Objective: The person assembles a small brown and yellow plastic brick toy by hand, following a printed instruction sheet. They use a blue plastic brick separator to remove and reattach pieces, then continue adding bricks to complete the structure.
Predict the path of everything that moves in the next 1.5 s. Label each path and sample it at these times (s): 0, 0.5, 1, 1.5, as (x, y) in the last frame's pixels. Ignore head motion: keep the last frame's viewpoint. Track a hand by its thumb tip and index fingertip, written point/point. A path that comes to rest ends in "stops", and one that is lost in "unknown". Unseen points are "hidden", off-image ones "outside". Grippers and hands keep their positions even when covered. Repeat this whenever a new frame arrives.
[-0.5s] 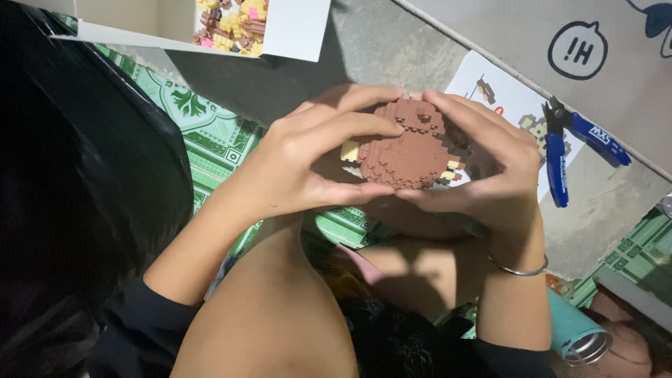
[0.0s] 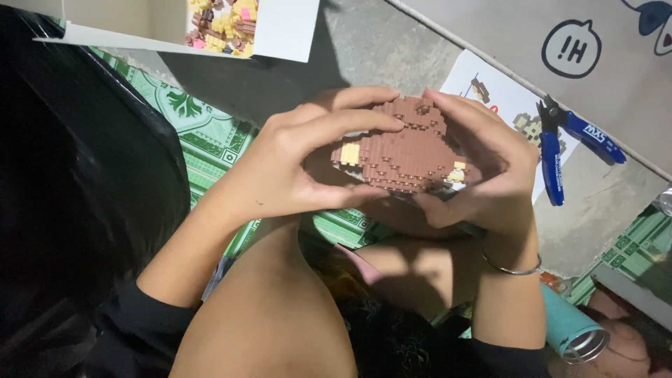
brown and yellow brick toy: (405, 150) (403, 148) (419, 180) (422, 186)
left hand: (384, 197)/(395, 128) (384, 188)/(389, 120) (402, 257)/(416, 135) (388, 172)/(423, 153)
right hand: (412, 188)/(436, 97) (421, 212)/(459, 80) (432, 202)/(467, 161) (411, 212)/(453, 159)

